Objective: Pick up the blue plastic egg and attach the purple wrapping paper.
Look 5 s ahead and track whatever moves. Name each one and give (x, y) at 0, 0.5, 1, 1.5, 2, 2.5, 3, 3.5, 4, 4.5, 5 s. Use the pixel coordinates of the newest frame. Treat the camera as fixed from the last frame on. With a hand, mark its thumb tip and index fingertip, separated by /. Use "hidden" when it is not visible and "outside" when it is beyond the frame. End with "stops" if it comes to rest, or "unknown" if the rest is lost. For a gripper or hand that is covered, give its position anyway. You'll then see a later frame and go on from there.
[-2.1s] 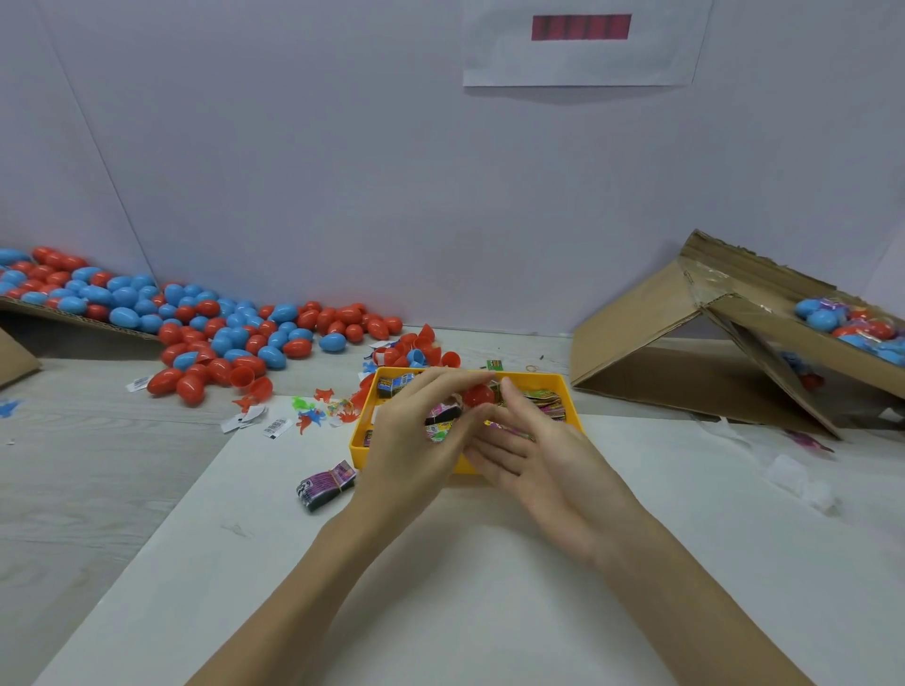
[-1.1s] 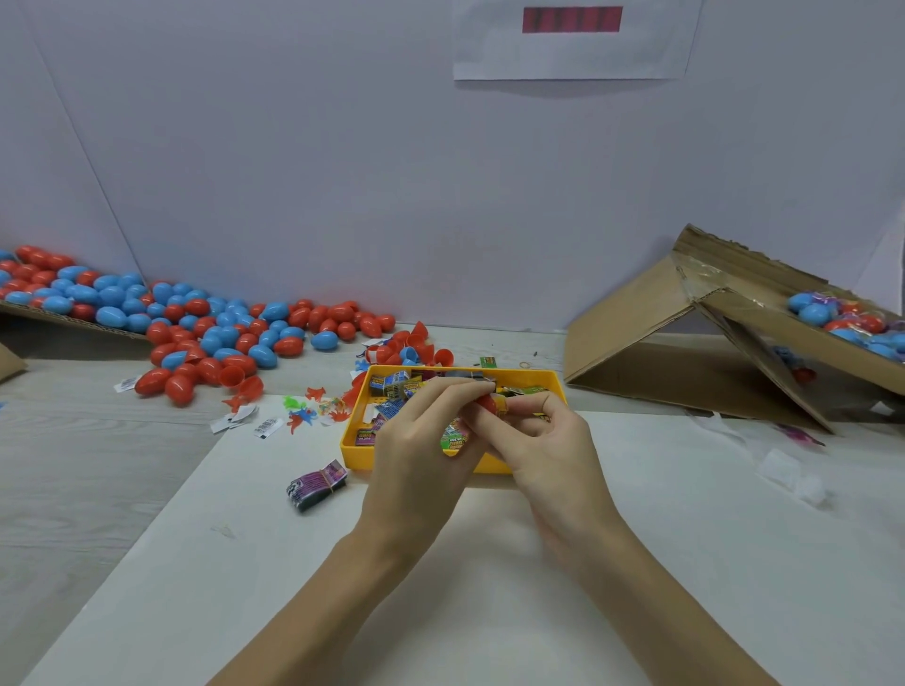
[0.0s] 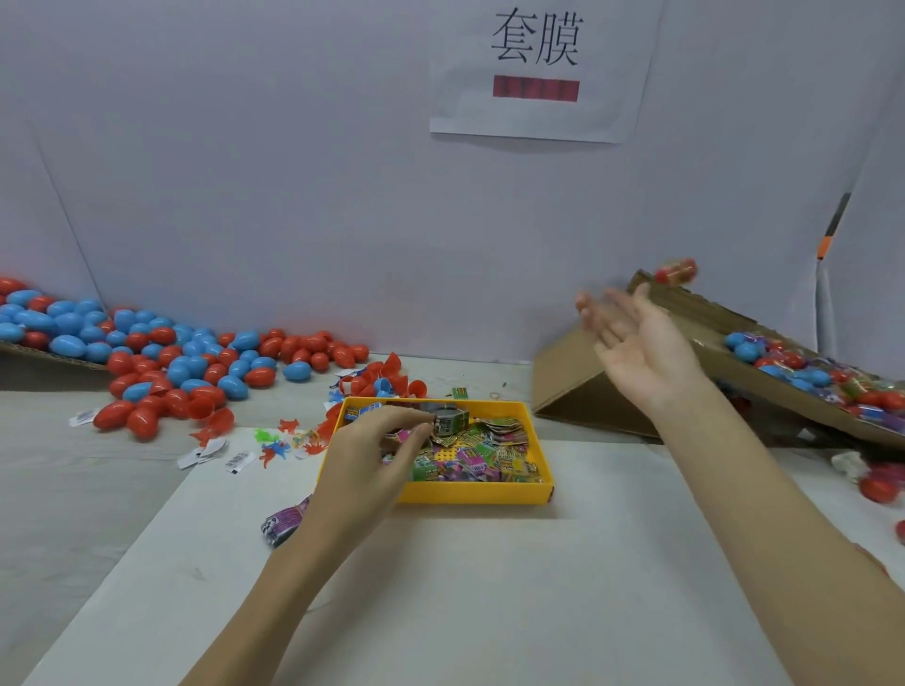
red plastic egg: (676, 272) (730, 340) stops
yellow wrapper sleeve: (677, 272) (730, 344) stops
blue plastic egg: (297, 371) (297, 371) (354, 391) (419, 413) (411, 420) (418, 425) (409, 433) (404, 439) (444, 432) stops
purple wrapper sleeve: hidden hidden hidden hidden hidden hidden (479, 428) (448, 433) (471, 429) (465, 433) (452, 429)
left hand: (426, 428)/(434, 412) (411, 422)/(403, 406) (313, 377)/(311, 365) (423, 410)/(421, 393) (420, 424)/(411, 403) (430, 429)/(422, 409) (439, 436)/(445, 421) (444, 437)/(439, 426) (446, 452)/(449, 415) (449, 442)/(453, 411) (442, 434)/(438, 406)
right hand: (632, 287)/(599, 291) (508, 405)/(486, 408) (509, 404)/(487, 405) (520, 403)/(499, 399) (471, 454)/(477, 438) (475, 453)/(481, 432) (484, 424)/(479, 416) (456, 432)/(452, 418) (479, 414)/(475, 422) (476, 417)/(467, 422) (462, 429)/(458, 418)

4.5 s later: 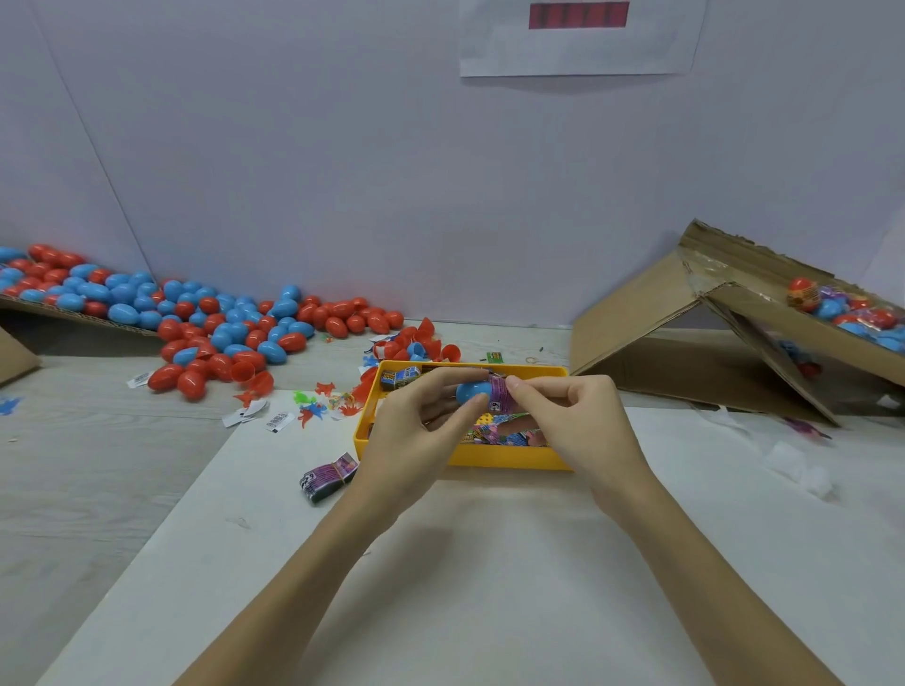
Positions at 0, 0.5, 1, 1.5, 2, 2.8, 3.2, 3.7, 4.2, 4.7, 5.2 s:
blue plastic egg: (475, 393) (471, 389) (470, 383) (469, 385) (471, 377) (474, 380) (481, 391) (477, 384) (483, 406) (491, 402) (477, 387)
purple wrapper sleeve: (499, 393) (486, 389) (487, 382) (486, 382) (485, 383) (483, 396) (482, 392) (487, 385) (488, 406) (494, 403) (478, 386)
left hand: (483, 402)/(487, 371) (475, 394)/(470, 365) (474, 397)/(465, 359) (473, 392)/(464, 359) (483, 401)/(471, 347) (470, 387)/(477, 354) (464, 383)/(482, 358) (478, 402)/(474, 359) (475, 432)/(487, 385) (479, 422)/(496, 377) (473, 384)/(473, 367)
right hand: (511, 377)/(501, 383) (496, 389)/(492, 379) (497, 379)/(495, 369) (496, 379)/(492, 366) (496, 375)/(481, 370) (482, 373)/(456, 380) (481, 368)/(450, 381) (498, 375)/(472, 381) (465, 418)/(473, 381) (470, 412)/(477, 374) (467, 419)/(468, 363)

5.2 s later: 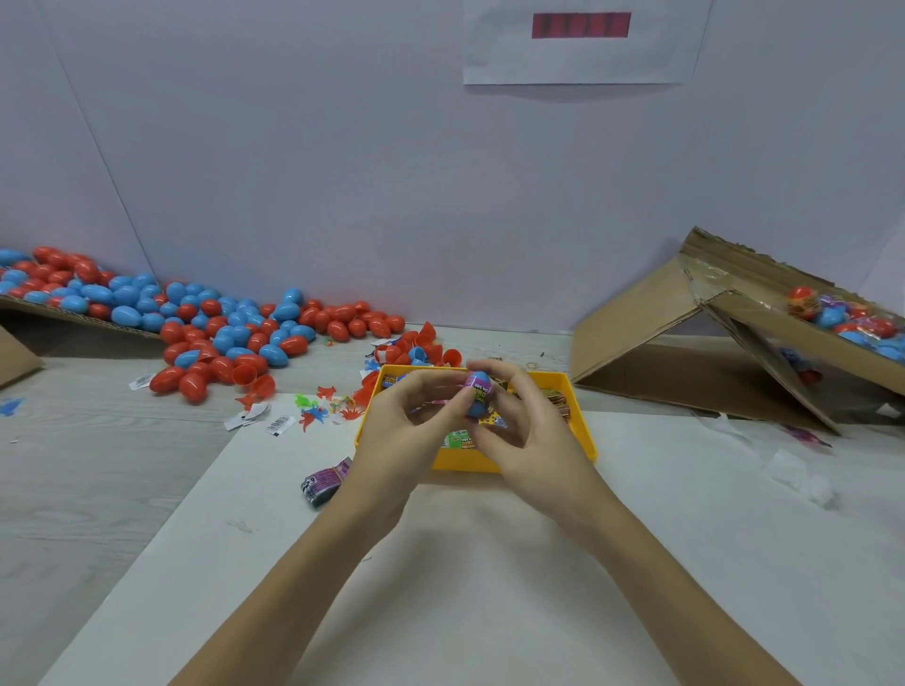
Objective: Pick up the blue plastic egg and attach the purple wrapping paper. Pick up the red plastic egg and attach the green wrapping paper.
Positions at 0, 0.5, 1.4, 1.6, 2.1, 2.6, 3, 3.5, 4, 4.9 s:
blue plastic egg: (479, 393) (479, 397) (823, 299) stops
purple wrapper sleeve: (479, 392) (475, 396) (833, 300) stops
red plastic egg: (294, 347) (294, 347) (294, 347) (294, 347) (354, 351) (430, 356) (473, 411) (481, 399) (453, 386) (454, 398)
left hand: (475, 390)/(474, 373) (472, 396)/(472, 373) (449, 414)/(449, 401) (455, 413)/(443, 388) (318, 345)/(310, 335) (451, 361)/(455, 337) (500, 426)/(489, 389) (492, 423)/(482, 376) (475, 387)/(470, 359) (451, 377)/(468, 376)
right hand: (469, 424)/(470, 368) (484, 403)/(485, 394) (577, 341)/(552, 343) (534, 386)/(516, 388) (534, 385)/(515, 390) (533, 387)/(515, 390) (499, 399)/(492, 386) (476, 410)/(479, 385) (527, 400)/(511, 401) (507, 415)/(510, 447)

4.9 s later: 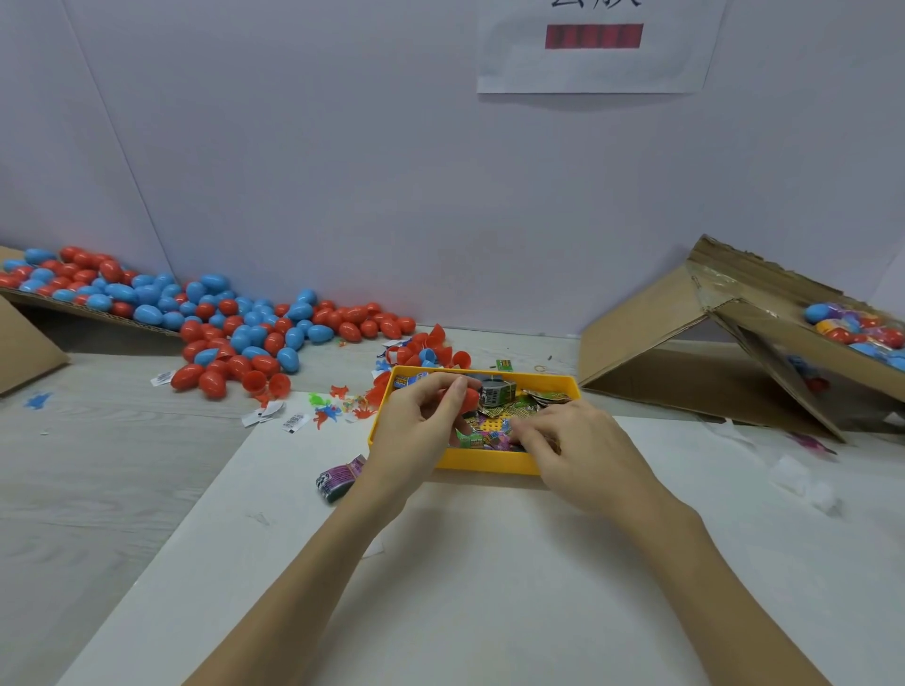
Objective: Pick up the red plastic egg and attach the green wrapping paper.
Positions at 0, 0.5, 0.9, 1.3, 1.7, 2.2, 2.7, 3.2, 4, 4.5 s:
red plastic egg: (465, 400) (465, 405) (488, 408) (476, 400) (486, 400) (490, 405) (489, 406) (491, 399) stops
green wrapper sleeve: (512, 426) (507, 407) (512, 403) (501, 401) (516, 404) (516, 404) (504, 395) stops
left hand: (462, 379)/(479, 378) (485, 400)/(489, 383) (494, 419)/(503, 377) (496, 412)/(488, 371) (497, 407)/(488, 378) (502, 410)/(492, 376) (503, 411)/(491, 385) (494, 400)/(494, 376) (501, 407)/(497, 373) (508, 416)/(501, 364)
right hand: (515, 417)/(518, 448) (524, 404)/(513, 393) (518, 405)/(509, 394) (502, 410)/(501, 402) (527, 388)/(523, 397) (526, 388)/(520, 399) (513, 398)/(507, 397) (517, 395)/(513, 375) (511, 393)/(507, 383) (514, 385)/(502, 384)

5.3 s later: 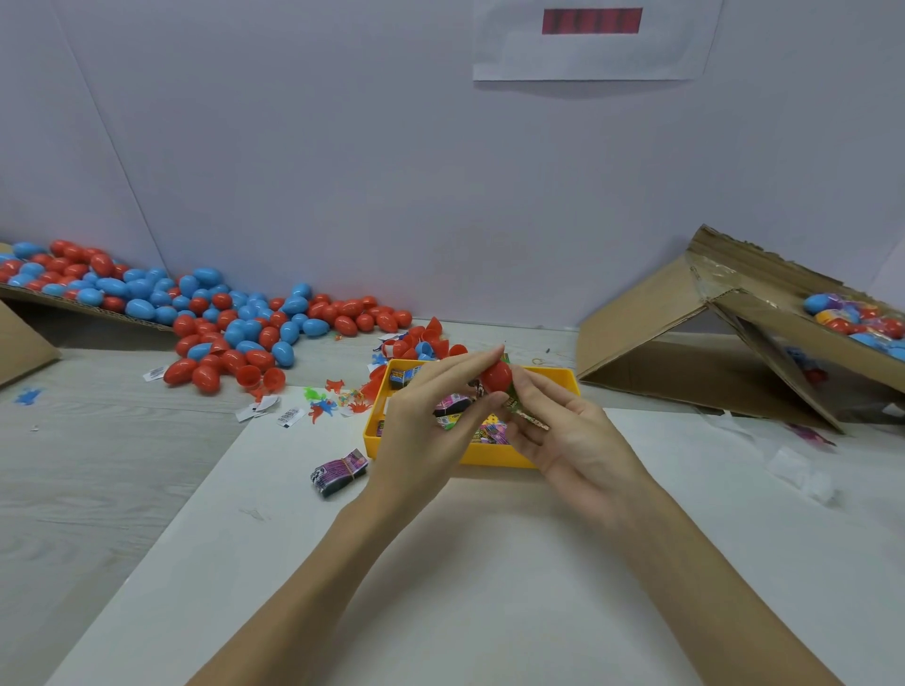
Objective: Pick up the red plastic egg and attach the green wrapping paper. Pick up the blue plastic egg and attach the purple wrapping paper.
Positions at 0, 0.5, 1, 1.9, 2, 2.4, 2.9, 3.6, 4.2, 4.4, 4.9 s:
blue plastic egg: (283, 354) (283, 354) (283, 354) (283, 354) (283, 354) (283, 354) (283, 354) (283, 354) (283, 354) (307, 360) (380, 377)
left hand: (497, 398)/(492, 345) (484, 385)/(494, 351) (486, 383)/(499, 357) (484, 392)/(487, 358) (488, 393)/(493, 358) (483, 388)/(480, 360) (490, 393)/(489, 372) (471, 413)/(473, 401) (366, 325)/(351, 325) (310, 357)/(301, 348) (328, 360)/(329, 359)
right hand: (515, 373)/(495, 366) (503, 368)/(483, 373) (502, 369)/(479, 374) (514, 377)/(501, 368) (507, 381)/(499, 379) (494, 396)/(498, 368) (494, 403)/(495, 381) (587, 354)/(559, 359) (548, 381)/(532, 382) stops

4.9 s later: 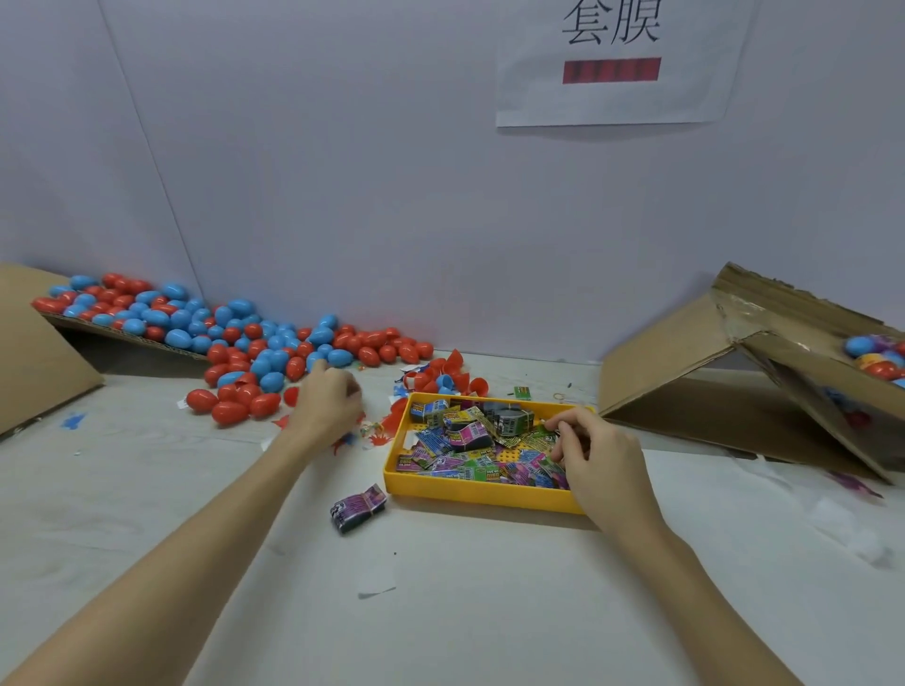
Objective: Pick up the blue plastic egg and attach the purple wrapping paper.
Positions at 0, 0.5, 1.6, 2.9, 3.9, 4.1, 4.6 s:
blue plastic egg: (401, 415) (495, 444) (505, 428) (466, 422) (478, 435) (492, 448) (471, 442)
purple wrapper sleeve: hidden hidden hidden (523, 462) (531, 438) (525, 441) (508, 426)
left hand: (350, 392)/(352, 390) (512, 459)/(494, 426) (501, 429)/(508, 401) (475, 419)/(473, 401) (486, 430)/(498, 406) (503, 455)/(520, 418) (499, 430)/(500, 418)
right hand: (566, 423)/(548, 426) (561, 424)/(544, 413) (526, 423)/(516, 409) (519, 449)/(511, 471) (543, 426)/(548, 402) (535, 426)/(536, 408) (531, 412)/(521, 405)

